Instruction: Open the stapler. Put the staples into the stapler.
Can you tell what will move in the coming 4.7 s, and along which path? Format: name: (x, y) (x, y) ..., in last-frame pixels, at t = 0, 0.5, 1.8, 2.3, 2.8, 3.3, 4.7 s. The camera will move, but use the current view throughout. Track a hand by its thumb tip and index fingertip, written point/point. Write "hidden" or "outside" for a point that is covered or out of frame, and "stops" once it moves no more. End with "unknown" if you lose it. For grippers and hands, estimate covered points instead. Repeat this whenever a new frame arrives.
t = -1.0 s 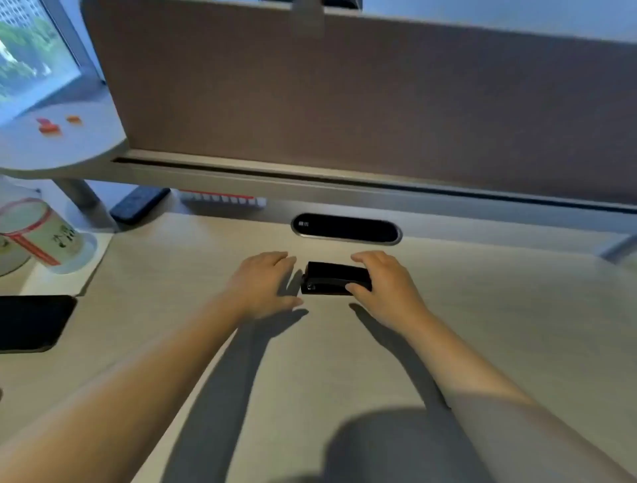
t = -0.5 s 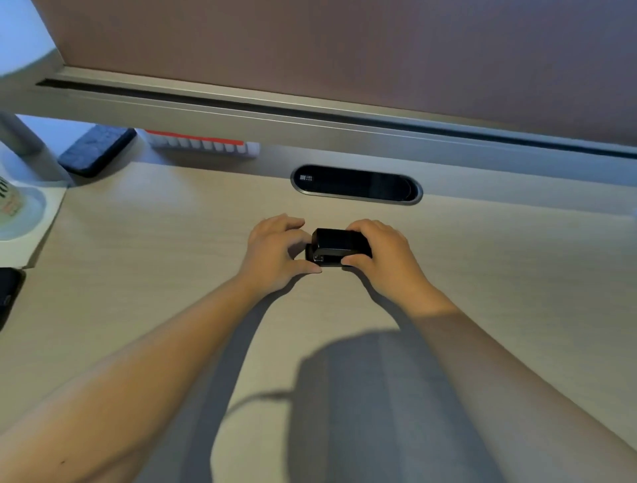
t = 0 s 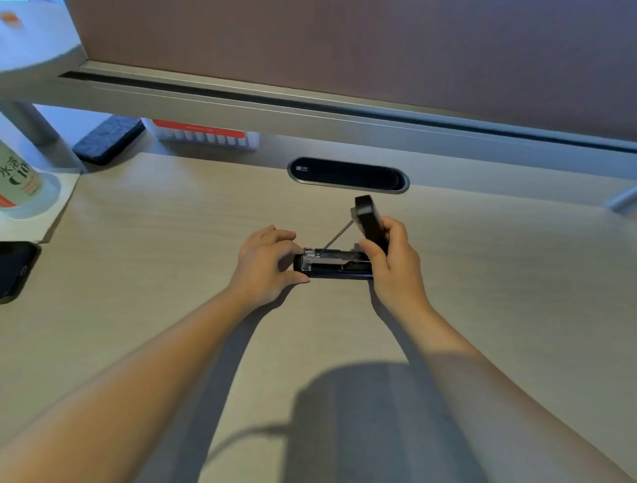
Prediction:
black stapler: (343, 262) (353, 308) (365, 319) (365, 411) (356, 454) (355, 458) (352, 458)
small silver strip of staples: hidden hidden (440, 335) (385, 449) (342, 453) (337, 457) hidden
left hand: (306, 274)/(302, 248) (300, 315)/(293, 290) (320, 323)/(302, 295) (320, 413)/(299, 380) (317, 457)/(305, 410) (319, 458)/(307, 412) (293, 451)/(283, 407)
right hand: (363, 236)/(366, 217) (417, 271)/(409, 263) (440, 335)/(446, 331) (393, 459)/(385, 434) (348, 463)/(346, 432) (343, 467)/(337, 433) (433, 462)/(449, 423)

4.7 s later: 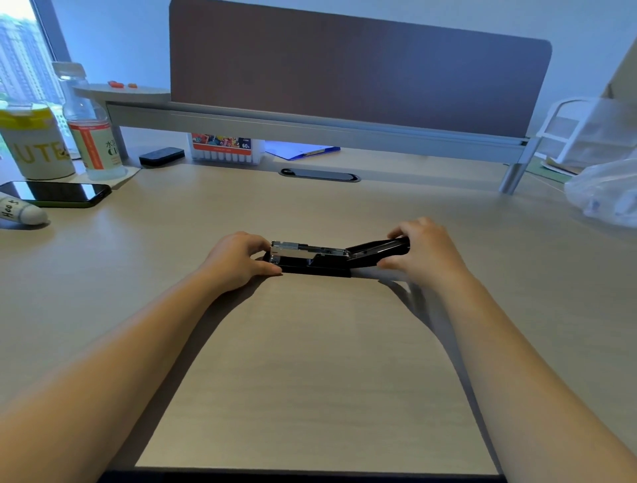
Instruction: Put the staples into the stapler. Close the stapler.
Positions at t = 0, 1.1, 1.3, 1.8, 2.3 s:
black stapler: (323, 260) (310, 248) (314, 249) stops
left hand: (282, 265)/(275, 249) (291, 265)/(284, 249) (296, 245)/(286, 245) (303, 238)/(294, 250) (290, 264)/(276, 245)
right hand: (378, 256)/(386, 234) (295, 240)/(294, 212) (317, 253)/(330, 217) (329, 264)/(338, 241) (336, 267)/(353, 244)

